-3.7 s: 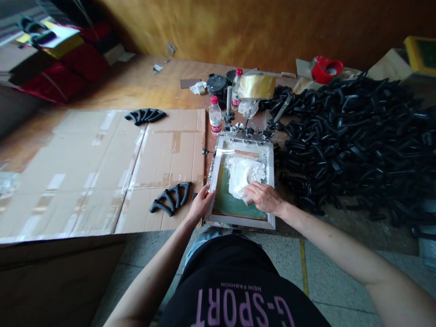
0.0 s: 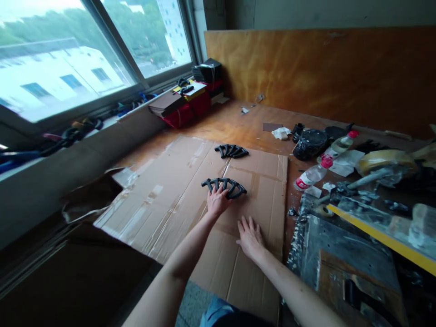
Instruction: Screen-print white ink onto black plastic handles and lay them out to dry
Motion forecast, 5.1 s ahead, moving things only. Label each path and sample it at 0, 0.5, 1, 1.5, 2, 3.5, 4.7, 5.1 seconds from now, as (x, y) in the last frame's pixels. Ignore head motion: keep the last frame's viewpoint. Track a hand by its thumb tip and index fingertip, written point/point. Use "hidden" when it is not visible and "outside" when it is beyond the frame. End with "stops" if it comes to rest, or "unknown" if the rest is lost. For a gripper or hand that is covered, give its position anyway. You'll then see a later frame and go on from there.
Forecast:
screen printing frame: (388, 227) (388, 227) (388, 227) outside (381, 314) outside stops
ink-covered squeegee: outside outside outside outside (402, 269) (380, 314) (396, 199) (396, 199)
row of black plastic handles: (224, 187) (227, 161) (230, 168) stops
black plastic handle: (208, 184) (214, 159) (223, 168) hidden hidden hidden hidden hidden
black plastic handle: (368, 301) (368, 301) (368, 301) (368, 301) hidden hidden hidden (287, 292)
left hand: (233, 201)/(229, 192) (232, 176)/(228, 167) (241, 224)/(237, 219) outside/(431, 261) (350, 313)/(324, 277) (328, 294)/(313, 265) unknown

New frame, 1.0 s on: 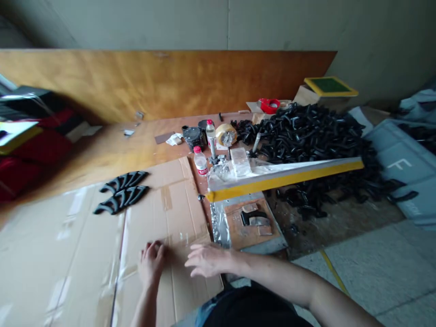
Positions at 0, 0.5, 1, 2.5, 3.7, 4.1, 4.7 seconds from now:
screen printing frame: (272, 177) (242, 167) (250, 217) (258, 170) (258, 170) (258, 170) (258, 215)
ink-covered squeegee: (240, 161) (240, 161) (243, 188) (252, 218) (233, 152) stops
black plastic handle: (254, 216) (254, 216) hidden hidden hidden (199, 261) (211, 268)
black plastic handle: hidden hidden hidden hidden (293, 197) (283, 199) hidden
left hand: (162, 243)/(160, 241) (203, 184)/(212, 181) (226, 235)/(221, 226) (225, 234)/(218, 224) unknown

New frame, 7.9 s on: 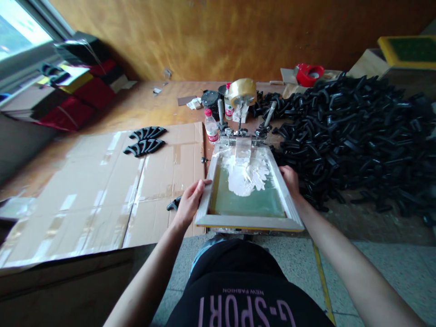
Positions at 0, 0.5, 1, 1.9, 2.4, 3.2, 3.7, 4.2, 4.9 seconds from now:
ink-covered squeegee: (243, 150) (242, 190) (243, 190) (244, 120) (244, 120) (244, 120) (243, 187) (244, 184) (246, 120)
black plastic handle: hidden hidden hidden (231, 194) (169, 211) stops
black plastic handle: hidden hidden hidden hidden (295, 184) hidden hidden hidden (244, 186)
left hand: (204, 183)/(211, 183) (215, 197)/(212, 190) (215, 196)/(212, 189) (235, 195)/(243, 200) (175, 210)/(176, 222) (206, 184)/(210, 182) (215, 195)/(212, 188) (215, 193)/(212, 187) (209, 161)/(219, 162)
right hand: (276, 171)/(269, 169) (247, 189)/(244, 192) (244, 194)/(241, 194) (237, 195)/(238, 196) (301, 186)/(298, 184) (278, 163)/(275, 161) (249, 193)/(247, 196) (243, 188)/(238, 186) (248, 188)/(252, 188)

